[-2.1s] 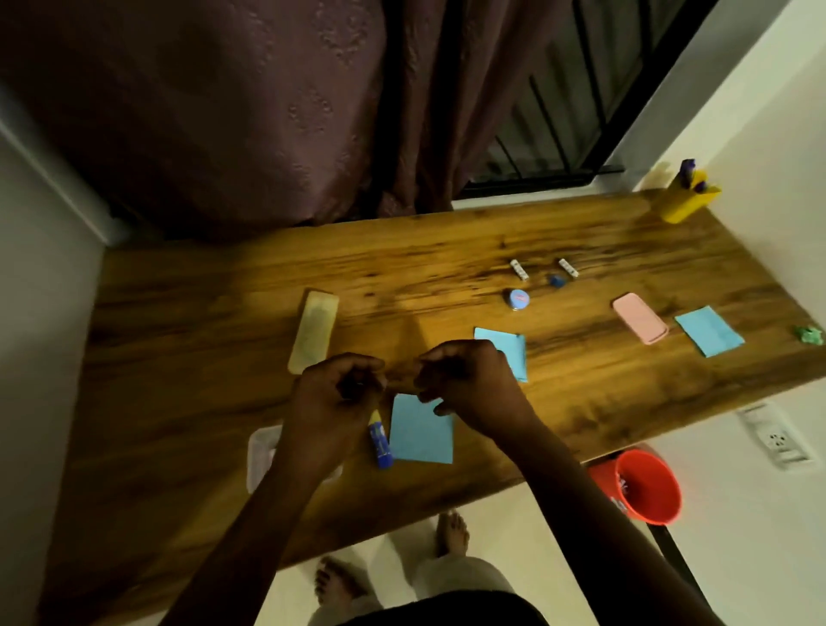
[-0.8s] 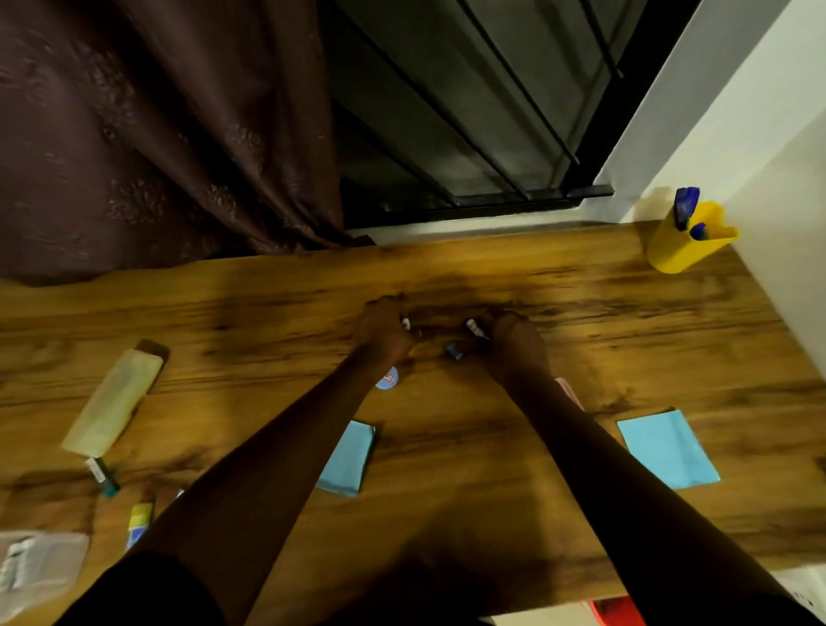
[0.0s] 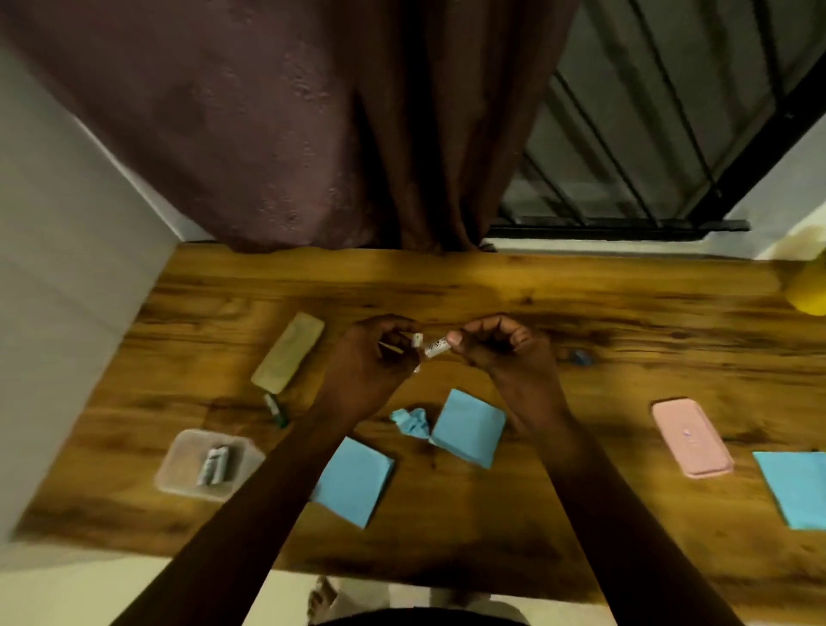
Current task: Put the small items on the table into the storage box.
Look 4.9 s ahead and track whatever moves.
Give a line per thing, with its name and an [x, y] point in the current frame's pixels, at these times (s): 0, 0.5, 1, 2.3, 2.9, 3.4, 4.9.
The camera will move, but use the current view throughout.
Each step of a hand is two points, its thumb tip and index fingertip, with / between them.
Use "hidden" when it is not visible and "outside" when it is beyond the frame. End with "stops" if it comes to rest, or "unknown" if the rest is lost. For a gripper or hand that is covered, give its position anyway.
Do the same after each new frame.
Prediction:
white battery: [417, 341] [155, 437] [77, 457] hidden hidden hidden hidden
white battery: [438, 347] [170, 420] hidden hidden hidden hidden hidden
pink box lid: [692, 438] [692, 438] [692, 438] [692, 438] [692, 438] [692, 438] [585, 388]
left hand: [417, 358]/[422, 334] [198, 443]/[199, 417] [134, 460]/[136, 436] [165, 471]/[170, 445] [221, 454]/[223, 446] [399, 438]/[403, 429] [557, 376]/[558, 360]
right hand: [454, 341]/[464, 337] [233, 396]/[243, 388] [207, 449]/[216, 440] [223, 454]/[228, 445] [270, 455]/[266, 454] [459, 445]/[458, 437] [633, 417]/[648, 403]

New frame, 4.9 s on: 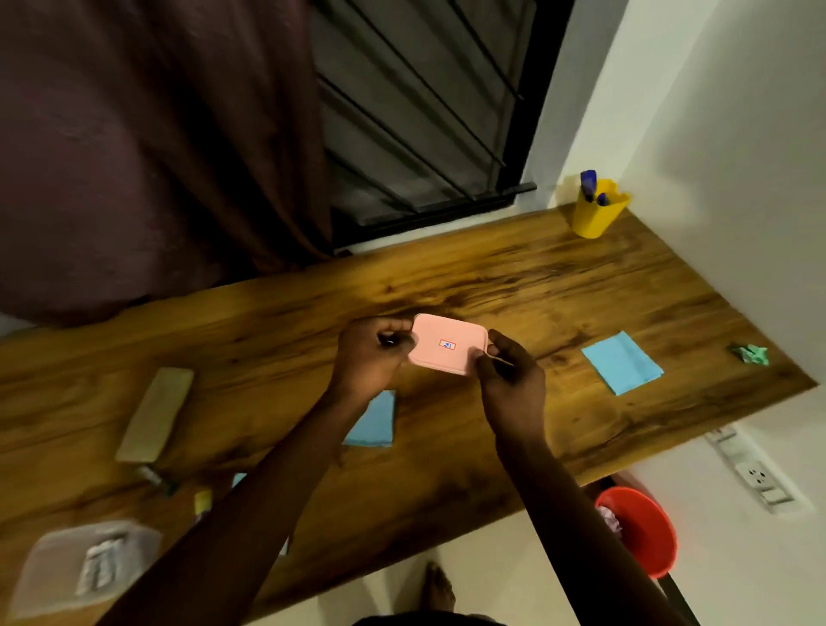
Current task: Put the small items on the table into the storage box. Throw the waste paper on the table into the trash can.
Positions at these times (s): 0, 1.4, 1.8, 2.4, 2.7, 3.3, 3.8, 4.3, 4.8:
pink box lid: [448, 345] [116, 542] [124, 539] [129, 543] [92, 553] stops
crumpled blue paper: [308, 431] [308, 431] [308, 431] [308, 431] [308, 431] [320, 421] [499, 387] [660, 384] [719, 358]
left hand: [413, 339]/[412, 326] [33, 569]/[30, 560] [35, 572]/[39, 557] [65, 545]/[57, 515] [227, 482]/[230, 459] [319, 434]/[318, 419] [495, 397]/[497, 368] [660, 398]/[656, 368] [722, 368]/[711, 345]
right hand: [477, 350]/[487, 336] [116, 551]/[134, 523] [122, 542]/[142, 519] [159, 525]/[164, 515] [289, 507]/[289, 498] [424, 467]/[415, 460] [561, 420]/[555, 412] [721, 406]/[722, 388] [751, 362]/[764, 333]

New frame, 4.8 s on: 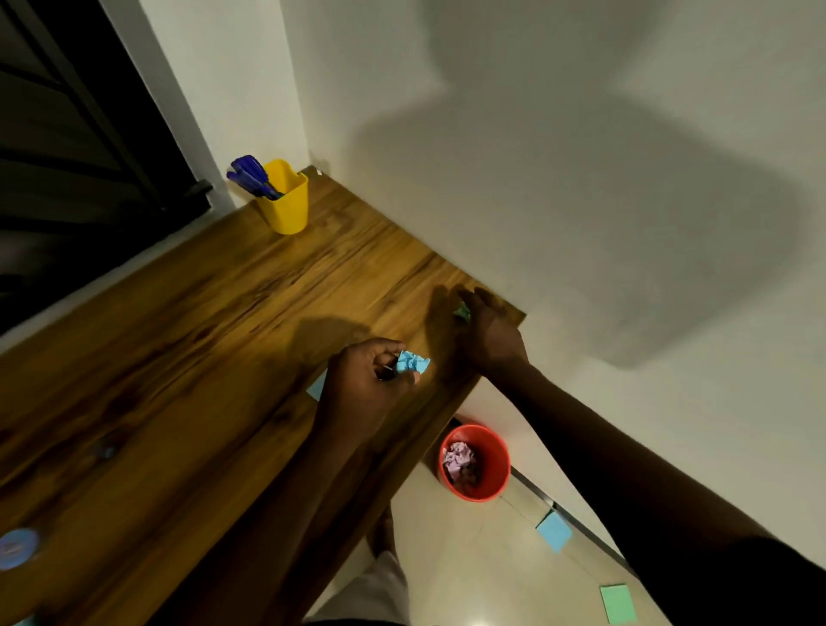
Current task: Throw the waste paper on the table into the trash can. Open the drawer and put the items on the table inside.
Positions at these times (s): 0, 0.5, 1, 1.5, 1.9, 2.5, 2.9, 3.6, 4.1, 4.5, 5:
crumpled blue paper: [412, 363] [472, 382] [511, 448] [524, 432] hidden hidden hidden hidden hidden hidden hidden
crumpled green paper: [462, 312] [535, 377] [526, 441] hidden hidden hidden hidden hidden hidden hidden hidden
left hand: [418, 373]/[405, 346] [478, 393]/[470, 369] [519, 463]/[506, 436] [535, 446]/[511, 412] [505, 444]/[489, 425] [333, 595]/[325, 582] outside outside outside outside outside
right hand: [461, 328]/[464, 290] [529, 374]/[528, 357] [543, 433]/[547, 412] [586, 457]/[583, 447] [561, 448]/[554, 435] [359, 558]/[353, 551] outside outside outside outside outside

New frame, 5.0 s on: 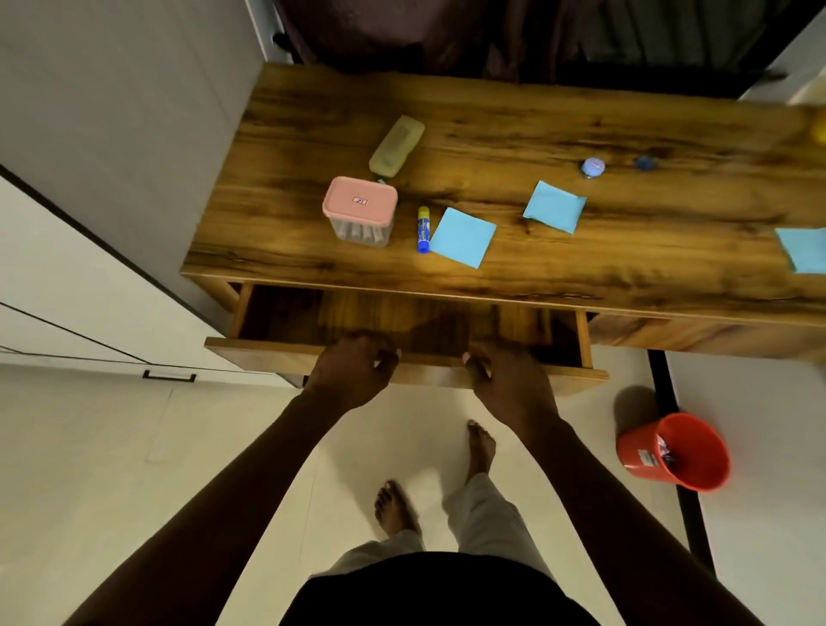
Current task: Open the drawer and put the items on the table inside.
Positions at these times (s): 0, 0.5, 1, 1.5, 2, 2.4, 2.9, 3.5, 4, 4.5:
pink box lid: [360, 201] [360, 201] [360, 201] [360, 201] [360, 201] [358, 202] [323, 275] [296, 302] [289, 296] [283, 298]
clear plastic storage box: [361, 231] [361, 231] [361, 231] [361, 231] [361, 231] [362, 233] [334, 309] [310, 328] [306, 321] hidden
wooden drawer: [410, 338] [408, 353] [404, 377] [405, 386] stops
left hand: [396, 351]/[394, 356] [404, 365]/[381, 399] [403, 409]/[382, 433] [406, 411]/[387, 445] [340, 264]/[340, 258] [334, 208]/[336, 211] [291, 298]/[290, 291] [285, 314]/[286, 312] [290, 305]/[286, 313] [325, 255]/[325, 256]
right hand: [466, 355]/[468, 350] [455, 379]/[476, 409] [446, 417]/[477, 436] [446, 434]/[476, 449] [416, 300]/[424, 307] [389, 216]/[399, 224] [348, 283]/[368, 293] [318, 312]/[332, 317] [317, 304]/[332, 313] [366, 261]/[375, 272]

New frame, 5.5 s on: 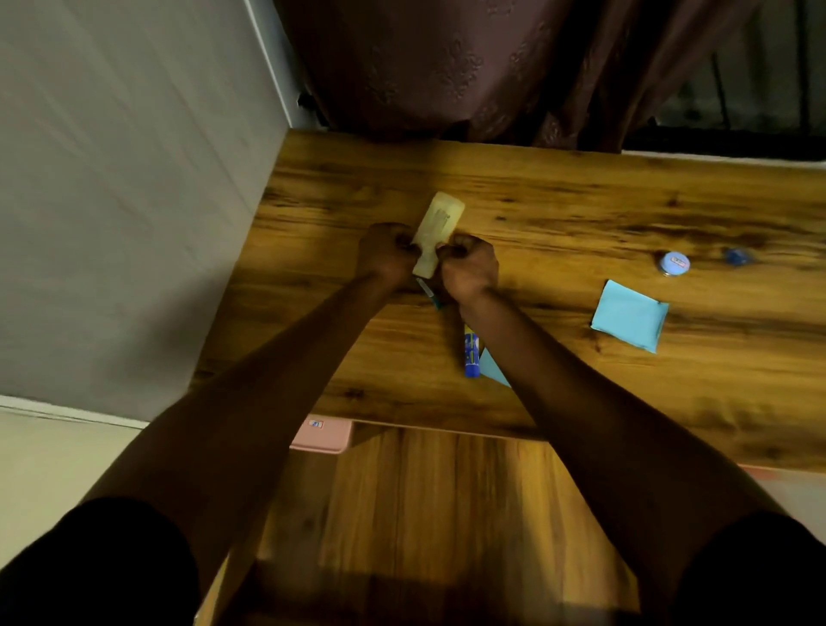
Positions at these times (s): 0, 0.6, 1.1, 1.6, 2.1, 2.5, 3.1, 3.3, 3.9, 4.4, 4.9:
yellowish plastic case: [436, 234] [334, 434] [304, 505] [313, 501] [303, 501] stops
small green and white stick: [430, 292] [430, 292] [430, 292] [430, 292] [430, 292] [430, 292] [430, 292] [434, 296] [388, 443] [345, 547] [348, 536]
blue and yellow glue stick: [471, 351] [471, 351] [471, 351] [471, 351] [471, 351] [471, 351] [471, 351] [471, 339] [433, 413] [388, 515] [379, 524]
left hand: [416, 250]/[412, 239] [306, 493]/[305, 450] [291, 567]/[281, 538] [289, 561]/[286, 551] [306, 550]/[293, 516] [357, 467]/[366, 443] [434, 312]/[406, 281] [452, 313]/[419, 265] [395, 479]/[395, 410] [355, 563]/[366, 481] [357, 554]/[365, 481]
right hand: [438, 242]/[445, 241] [335, 455]/[355, 433] [307, 537]/[320, 514] [329, 531]/[339, 499] [323, 525]/[327, 528] [397, 474]/[395, 474] [466, 348]/[491, 339] [466, 346]/[490, 333] [425, 426]/[439, 403] [383, 526]/[396, 511] [372, 535]/[389, 520]

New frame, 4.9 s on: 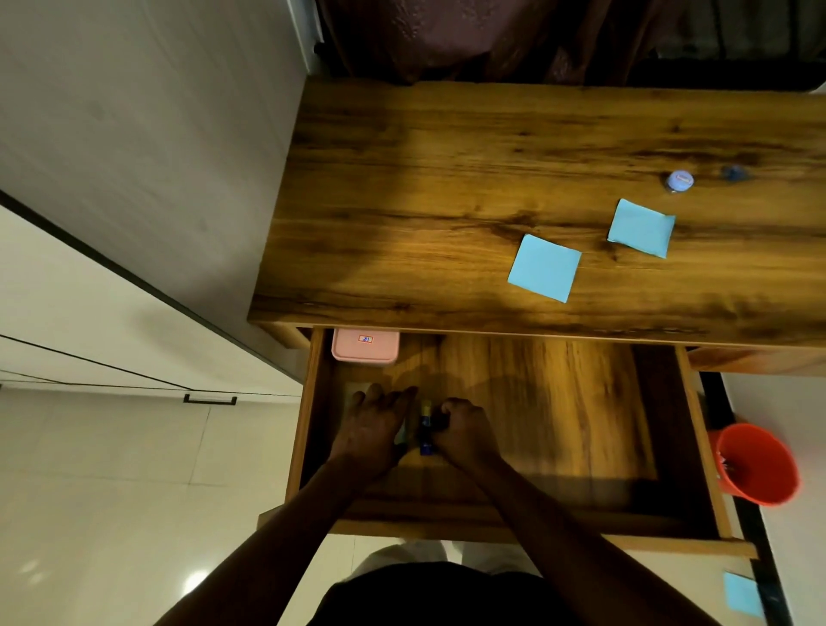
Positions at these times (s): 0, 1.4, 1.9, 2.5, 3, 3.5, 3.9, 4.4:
small round light-blue container: [680, 181] [680, 181] [680, 181] [689, 184] [673, 207] [504, 354] [424, 378] hidden
small dark blue sharpener: [734, 173] [734, 173] [734, 173] [719, 191] [704, 208] [576, 358] [465, 376] hidden
left hand: [412, 448]/[412, 389] [585, 354]/[577, 320] [720, 267]/[701, 238] [685, 198]/[700, 172] [686, 217]/[684, 189] [521, 369]/[513, 336] [427, 385]/[429, 357] [412, 380]/[421, 376]
right hand: [423, 433]/[435, 422] [611, 351]/[601, 357] [760, 272]/[756, 282] [727, 198]/[742, 156] [718, 216]/[707, 204] [562, 363]/[562, 352] [460, 389]/[460, 374] [450, 371]/[459, 357]

